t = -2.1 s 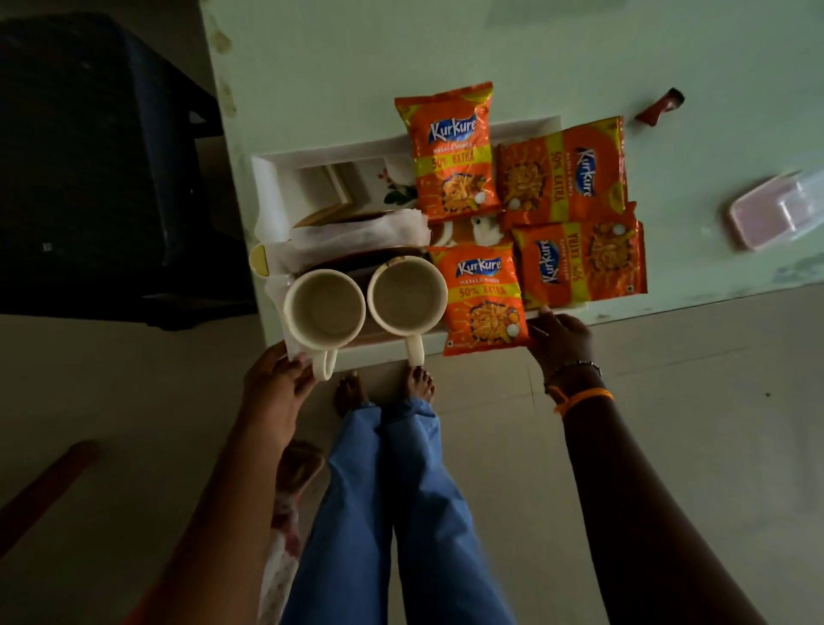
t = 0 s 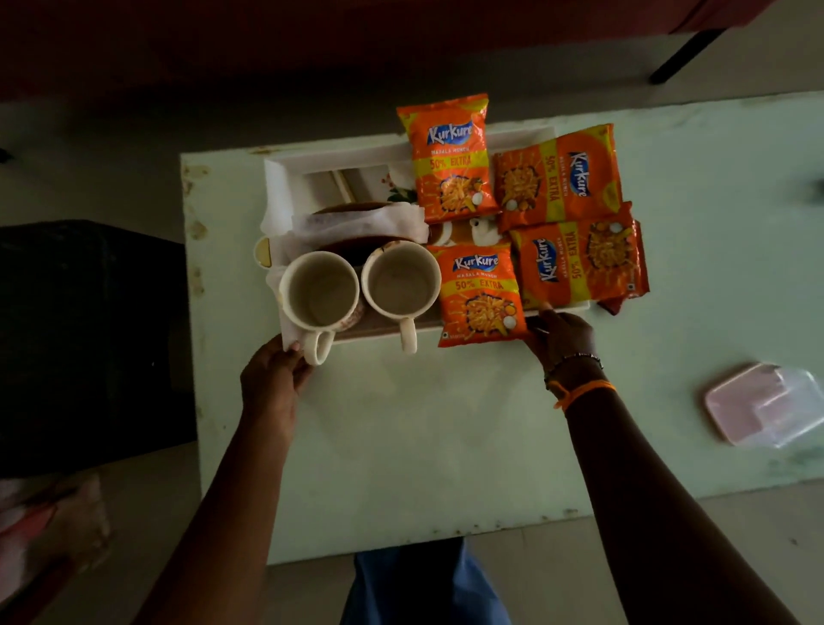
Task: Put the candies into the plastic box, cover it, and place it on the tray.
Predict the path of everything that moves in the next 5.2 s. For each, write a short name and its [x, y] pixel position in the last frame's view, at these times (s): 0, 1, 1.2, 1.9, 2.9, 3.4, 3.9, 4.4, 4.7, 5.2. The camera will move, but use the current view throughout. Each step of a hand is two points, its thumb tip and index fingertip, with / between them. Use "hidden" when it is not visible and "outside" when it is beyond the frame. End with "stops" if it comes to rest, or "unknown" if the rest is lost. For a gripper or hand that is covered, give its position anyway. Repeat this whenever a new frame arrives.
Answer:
clear plastic box: [775, 406] [758, 401] [821, 394] outside [793, 388] [803, 371] [805, 306] [782, 265] [757, 288] [630, 384]
pink box lid: [747, 406] [733, 403] [815, 360] outside [783, 345] stops
red wrapped candy: hidden outside outside outside outside outside outside outside outside [689, 368]
gold and blue wrapped candy: hidden outside outside outside outside outside outside outside [779, 285] [651, 385]
left hand: [300, 351]/[297, 332] [756, 442]/[757, 449] outside/[792, 387] outside/[816, 366] outside/[752, 355] outside/[788, 330] outside/[790, 275] [815, 299]/[769, 235] [792, 320]/[749, 255] [664, 428]/[616, 358]
right hand: [535, 310]/[526, 317] [765, 372]/[788, 371] outside outside outside outside outside outside outside [630, 311]/[618, 288]

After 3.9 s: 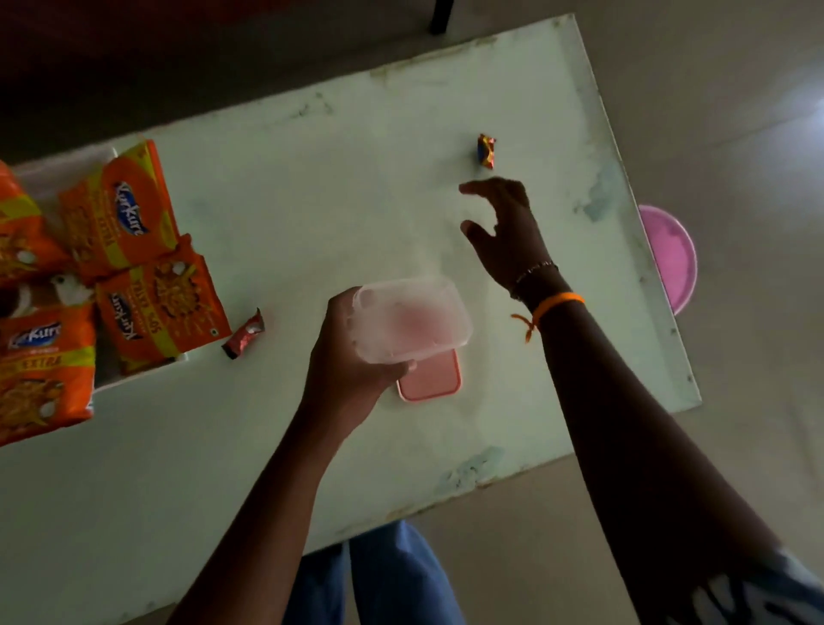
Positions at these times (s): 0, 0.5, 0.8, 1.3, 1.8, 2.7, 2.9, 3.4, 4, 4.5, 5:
clear plastic box: [409, 320] [376, 274] [332, 311] [210, 450] [201, 451] [175, 444] [132, 480] [136, 518] [15, 568] outside outside
pink box lid: [429, 367] [429, 367] [429, 367] [429, 367] [429, 367] [250, 398] [175, 457] [138, 497] [6, 568] outside outside
red wrapped candy: [418, 320] [376, 268] [323, 297] [193, 446] [174, 461] [152, 459] hidden hidden hidden hidden hidden
gold and blue wrapped candy: [487, 151] [438, 213] [339, 312] [210, 455] [205, 452] [197, 446] hidden hidden hidden hidden hidden
red wrapped candy: [243, 334] [243, 334] [243, 334] [242, 345] [214, 454] [184, 462] hidden hidden hidden hidden hidden
left hand: [414, 364]/[373, 292] [391, 318]/[340, 250] [353, 351]/[304, 282] [230, 499]/[177, 428] [231, 486]/[173, 421] [205, 483]/[133, 416] [165, 517]/[104, 434] [138, 566]/[102, 453] outside outside outside
right hand: [470, 225]/[464, 188] [444, 207]/[427, 199] [341, 280]/[340, 254] [251, 351]/[245, 324] [209, 444]/[233, 411] [257, 415]/[295, 358] [199, 483]/[216, 403] [189, 539]/[175, 428] [33, 506]/[64, 467] outside outside

